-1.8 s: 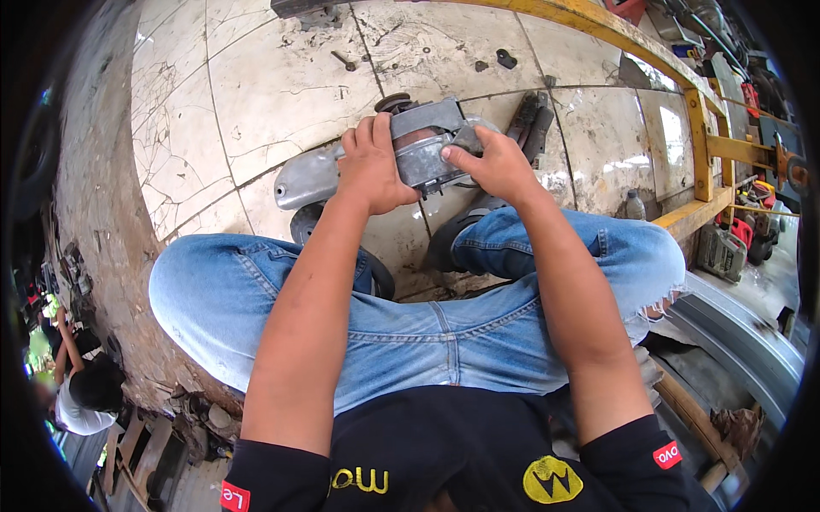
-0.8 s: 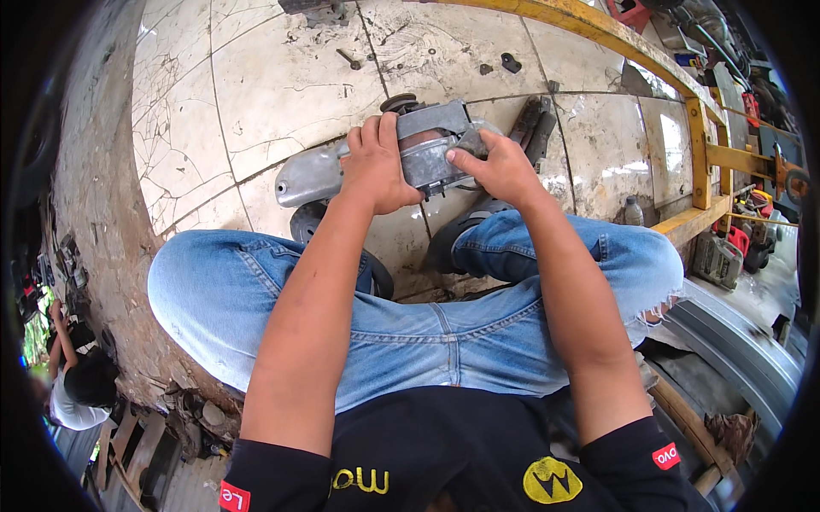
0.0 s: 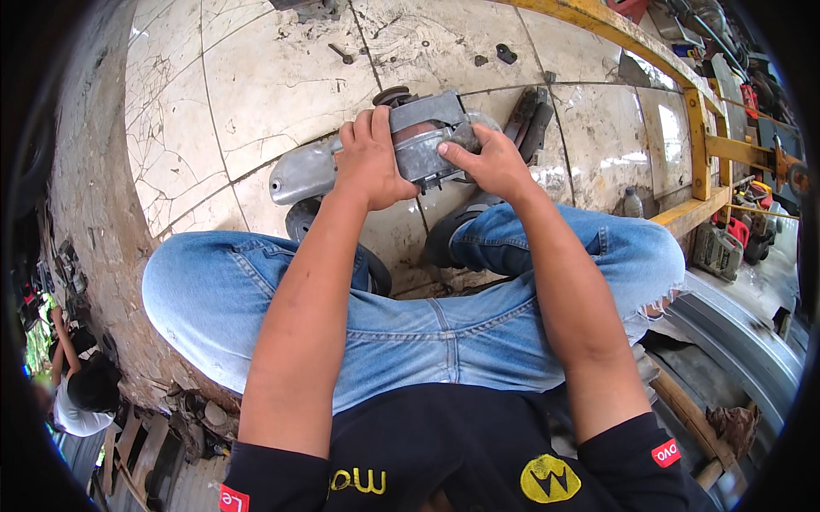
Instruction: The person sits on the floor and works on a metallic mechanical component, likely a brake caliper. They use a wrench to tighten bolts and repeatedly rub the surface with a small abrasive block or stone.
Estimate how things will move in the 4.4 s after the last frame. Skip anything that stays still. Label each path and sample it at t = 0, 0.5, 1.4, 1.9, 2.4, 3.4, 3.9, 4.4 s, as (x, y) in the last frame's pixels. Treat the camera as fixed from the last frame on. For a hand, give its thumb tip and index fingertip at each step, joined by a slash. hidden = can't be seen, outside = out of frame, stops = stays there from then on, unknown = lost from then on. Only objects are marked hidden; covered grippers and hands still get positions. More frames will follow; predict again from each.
right hand: (440, 149)/(459, 144) (441, 147)/(466, 142) (442, 143)/(465, 135) (434, 143)/(461, 138) (437, 134)/(468, 133) (439, 135)/(467, 136) (442, 132)/(468, 139) (435, 142)/(466, 144)

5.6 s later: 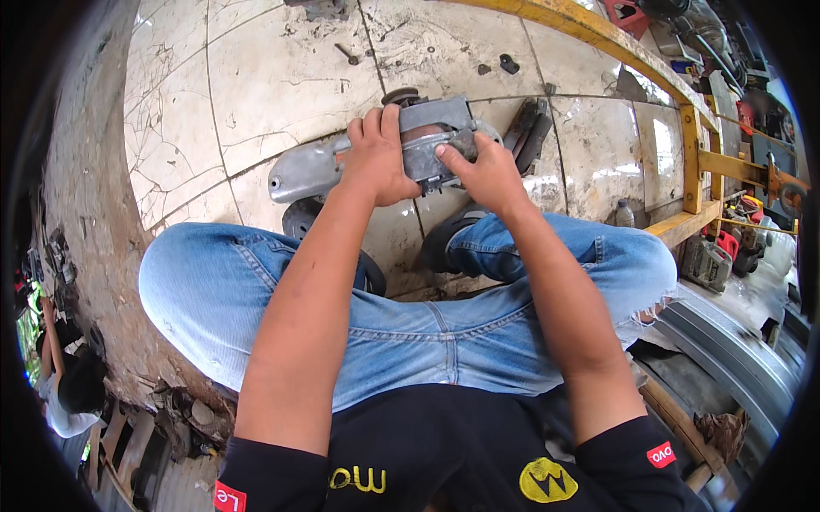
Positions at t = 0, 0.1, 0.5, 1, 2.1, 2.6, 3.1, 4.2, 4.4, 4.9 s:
dark strip of sandpaper: (463, 143) (474, 141) (480, 146) (487, 200) (513, 202) (522, 161) (517, 174) hidden hidden hidden
thin steel rod tool: hidden hidden hidden hidden hidden (476, 185) (465, 179) (531, 161) (515, 147) (537, 124)
left hand: (411, 186)/(391, 108) (413, 185)/(393, 106) (414, 185)/(395, 104) (421, 189)/(400, 106) (422, 186)/(397, 105) (410, 188)/(387, 107) (408, 188)/(384, 108) (412, 190)/(375, 104) (418, 189)/(378, 106) (409, 189)/(372, 109)
right hand: (439, 149)/(470, 155) (449, 138)/(473, 151) (460, 142)/(474, 143) (455, 146)/(465, 160) (477, 127)/(481, 141) (528, 153)/(536, 150) (456, 191)/(456, 192) (516, 150)/(502, 138) (482, 116)/(474, 118) (502, 113)/(497, 124)

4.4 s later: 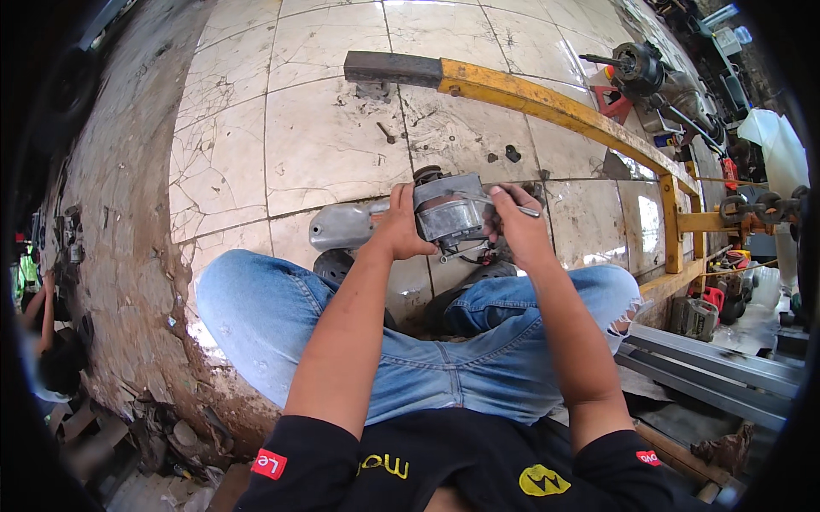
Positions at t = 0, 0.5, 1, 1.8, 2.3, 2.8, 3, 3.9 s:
thin steel rod tool: (510, 206) (525, 195) (536, 193) (537, 193) (533, 179) (519, 151) (500, 171) (506, 179)
right hand: (489, 192)/(482, 194) (503, 192)/(499, 200) (510, 191)/(504, 198) (505, 192)/(496, 203) (499, 179)/(495, 188) (489, 154)/(495, 154) (471, 193)/(476, 187) (470, 186)/(467, 185)

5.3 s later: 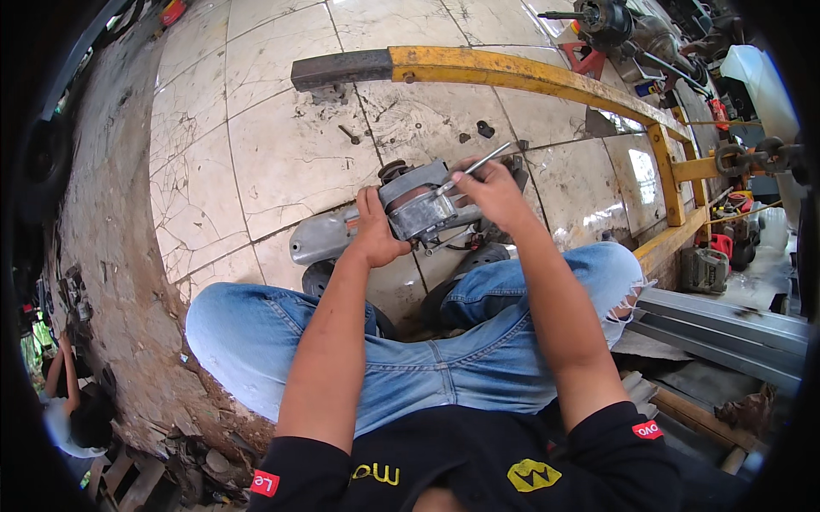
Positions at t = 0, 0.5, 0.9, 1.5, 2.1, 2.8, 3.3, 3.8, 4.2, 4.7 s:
thin steel rod tool: (474, 168) (479, 167) (476, 168) (470, 176) (455, 154) (450, 156) (482, 152) (491, 152) (457, 187) (453, 216)
right hand: (456, 174)/(454, 171) (458, 173)/(457, 170) (455, 176)/(453, 174) (458, 179)/(456, 179) (441, 174)/(442, 171) (441, 173)/(443, 170) (464, 161)/(466, 161) (474, 156)/(472, 161) (456, 200)/(450, 162) (449, 223)/(447, 206)

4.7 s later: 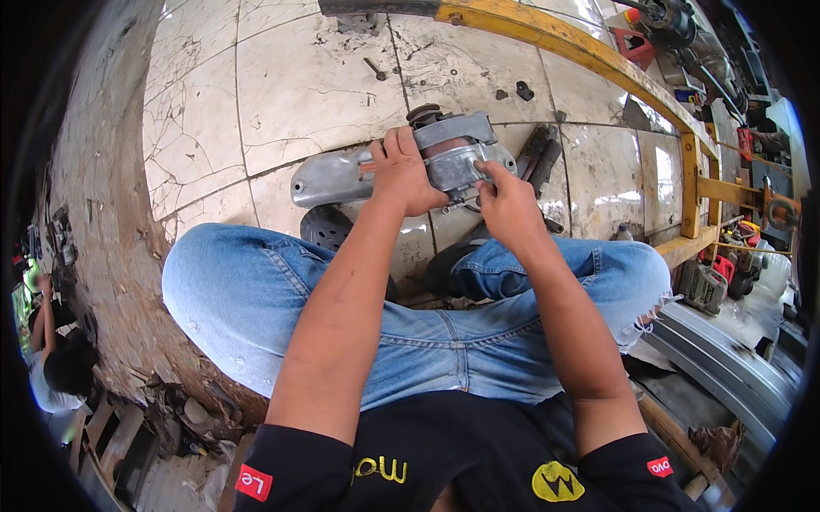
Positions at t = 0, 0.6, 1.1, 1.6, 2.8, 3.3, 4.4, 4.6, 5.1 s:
grey metal alternator with pulley: (450, 151) (447, 150) (448, 150) (446, 151) (434, 158) (444, 151) (448, 151) stops
dark strip of sandpaper: hidden hidden hidden (529, 200) (522, 195) (491, 132) (489, 152) (480, 164) (486, 176)
thin steel rod tool: (484, 177) (483, 178) (485, 170) (530, 136) hidden hidden hidden hidden (524, 189)
left hand: (443, 201)/(400, 130) (442, 202)/(398, 131) (442, 202)/(397, 130) (435, 198)/(397, 129) (425, 209)/(388, 138) (440, 198)/(401, 130) stops
right hand: (480, 183)/(479, 164) (479, 182)/(479, 167) (479, 176)/(478, 162) (525, 139)/(528, 134) (522, 178)/(530, 182) (497, 154)/(491, 119) (486, 181)/(479, 158) (475, 197)/(467, 161) (481, 216)/(471, 170)

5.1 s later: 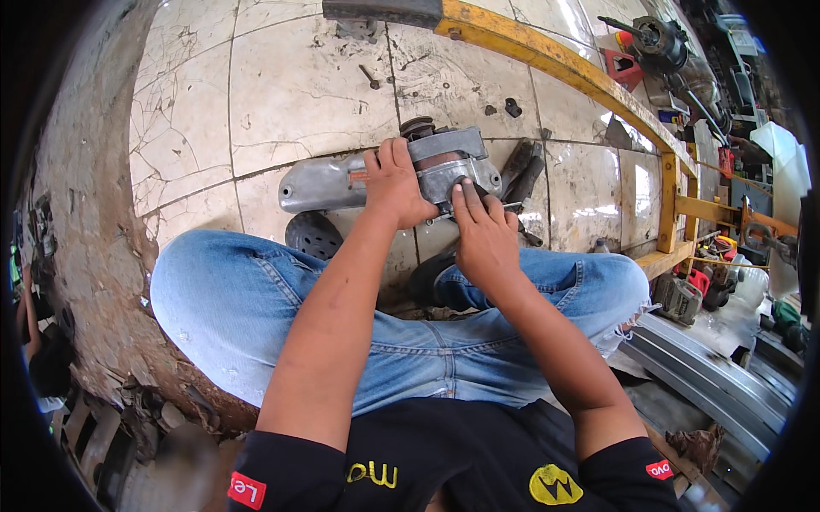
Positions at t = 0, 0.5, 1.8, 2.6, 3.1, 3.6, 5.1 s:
left hand: (429, 208)/(397, 142) (426, 209)/(398, 140) (428, 210)/(395, 137) (415, 209)/(391, 140) stops
right hand: (468, 230)/(461, 184) (469, 223)/(463, 177) (457, 220)/(454, 184) (448, 219)/(441, 181) (449, 222)/(444, 183) (452, 218)/(449, 181) (458, 210)/(448, 172)

